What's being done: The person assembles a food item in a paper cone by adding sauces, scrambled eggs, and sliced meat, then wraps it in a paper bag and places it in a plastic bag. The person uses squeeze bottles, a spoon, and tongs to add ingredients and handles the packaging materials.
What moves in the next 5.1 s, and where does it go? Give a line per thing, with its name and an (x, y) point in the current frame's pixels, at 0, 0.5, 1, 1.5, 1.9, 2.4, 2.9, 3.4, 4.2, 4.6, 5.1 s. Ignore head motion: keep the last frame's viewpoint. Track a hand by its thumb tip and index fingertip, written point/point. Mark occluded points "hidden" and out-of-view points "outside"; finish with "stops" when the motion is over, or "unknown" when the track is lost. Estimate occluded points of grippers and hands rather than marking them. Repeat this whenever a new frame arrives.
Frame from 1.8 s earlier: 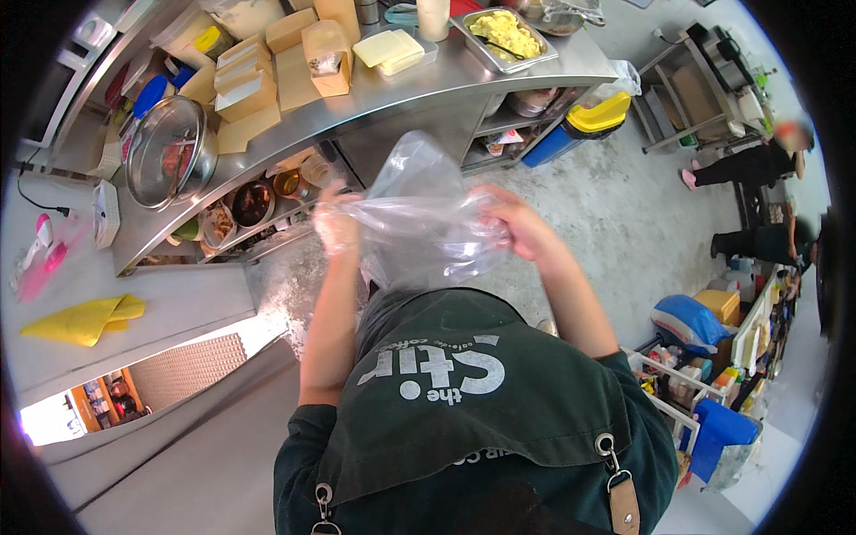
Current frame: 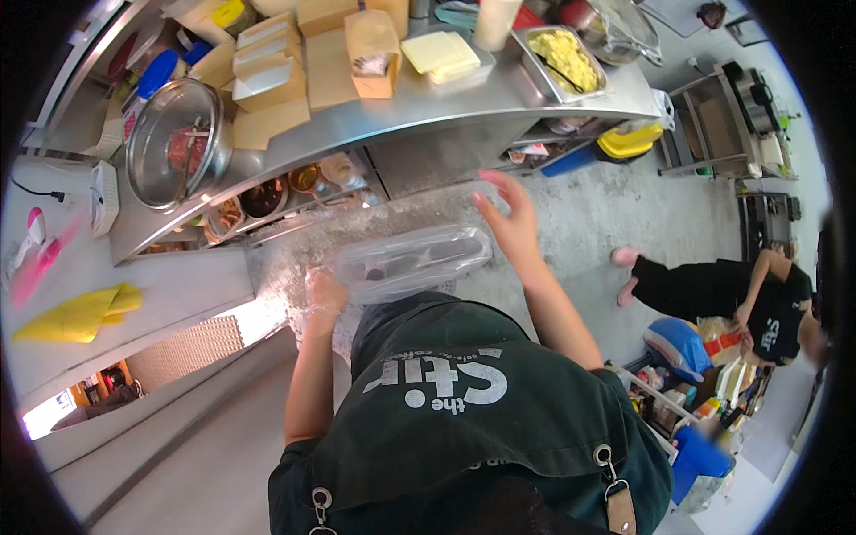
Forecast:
clear plastic bag: (408, 262) (372, 230) (410, 232) (551, 311) (645, 408) (692, 490) outside (621, 530) (622, 524) (642, 530) (601, 520)
brown paper food package: (372, 53) (380, 44) (513, 143) (619, 423) (632, 486) (646, 515) outside outside (594, 531) stops
left hand: (345, 279)/(336, 268) (330, 240)/(333, 229) (385, 218)/(397, 200) (555, 270)/(592, 268) (665, 368)/(676, 371) (708, 474)/(709, 490) outside (639, 520)/(641, 522) (634, 510)/(633, 521) outside outside
right hand: (475, 210)/(482, 186) (364, 84)/(405, 74) (470, 174)/(518, 168) (592, 407)/(596, 425) (618, 470)/(611, 489) (645, 493)/(631, 516) outside outside (594, 521)/(583, 528) stops

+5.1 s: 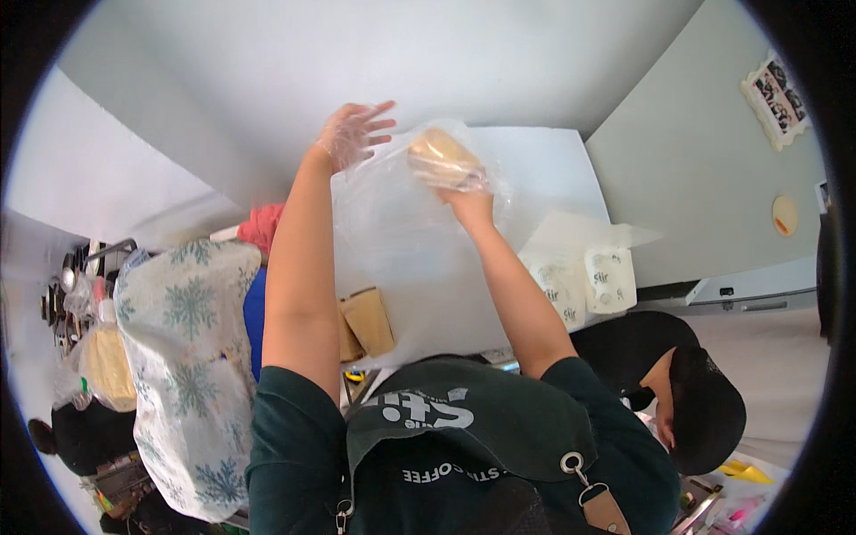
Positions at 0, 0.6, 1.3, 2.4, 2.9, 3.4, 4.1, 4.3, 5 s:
clear plastic bag: (421, 187) (430, 196) (431, 185) (421, 189) (429, 198) (431, 198) (437, 190) (412, 163) (421, 180)
brown paper food package: (444, 159) (447, 149) (429, 148) (442, 167) (441, 171) (442, 168) stops
brown paper food package: (368, 321) (368, 321) (368, 321) (368, 321) (368, 321) (384, 332) (470, 310) (466, 201) (418, 184)
left hand: (369, 111)/(388, 108) (386, 134)/(380, 148) (418, 242)/(418, 227) (456, 178)/(451, 144) (450, 179)/(443, 149) (442, 179)/(432, 157) (429, 166)/(419, 162) (419, 153)/(416, 162) (392, 146)/(422, 159)
right hand: (435, 186)/(458, 165) (443, 176)/(465, 152) (428, 167)/(447, 153) (449, 239)/(445, 218) (403, 336)/(381, 276) (408, 323)/(371, 293) (476, 320)/(488, 286) (458, 238)/(480, 213) (432, 209)/(456, 188)

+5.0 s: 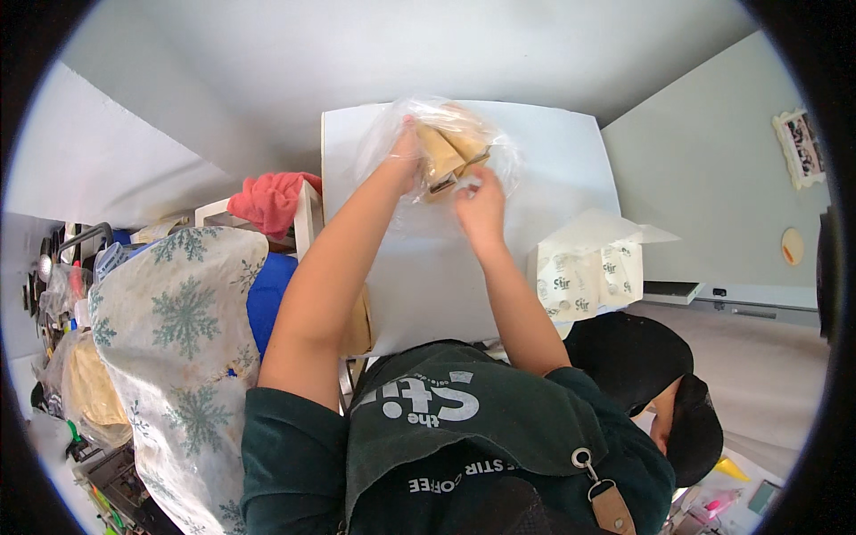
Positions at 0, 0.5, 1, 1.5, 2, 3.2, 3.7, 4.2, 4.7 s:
clear plastic bag: (439, 154) (443, 159) (448, 158) (459, 168) (459, 166) (442, 163) (444, 158) (439, 163) (439, 163)
brown paper food package: (464, 136) (475, 142) (486, 159) (486, 159) (486, 159) (486, 159) (486, 159) (486, 159) hidden
brown paper food package: (357, 325) (357, 325) (357, 325) (354, 322) (440, 316) (409, 166) (410, 166) (469, 210) hidden
left hand: (409, 114)/(438, 130) (411, 104)/(437, 122) (434, 106)/(445, 128) (454, 124)/(433, 126) (394, 160)/(402, 130) (370, 178)/(373, 125) (382, 176)/(380, 128) (434, 195)/(441, 154) (590, 520)/(598, 522)
right hand: (447, 185)/(473, 165) (460, 178)/(482, 173) (465, 216)/(477, 190) (371, 307)/(328, 284) (460, 324)/(462, 287) (396, 188)/(443, 184) (401, 195)/(446, 177) (504, 328)/(527, 315) (529, 495)/(536, 493)

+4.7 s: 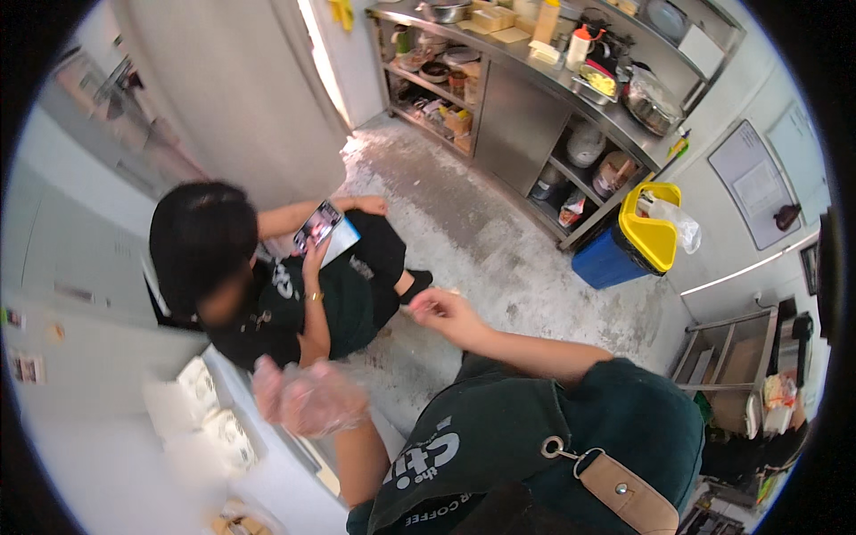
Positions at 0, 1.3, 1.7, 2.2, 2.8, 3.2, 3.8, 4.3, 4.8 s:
left hand: (313, 369)/(293, 384) (530, 120)/(541, 125) (625, 235)/(633, 247) (688, 329)/(689, 336) (706, 473)/(704, 480) (730, 467)/(729, 467) (724, 521)/(722, 523) outside unknown
right hand: (419, 321)/(413, 313) (564, 136)/(568, 139) (593, 279)/(593, 284) (611, 384)/(608, 386) (513, 456)/(512, 451) unknown

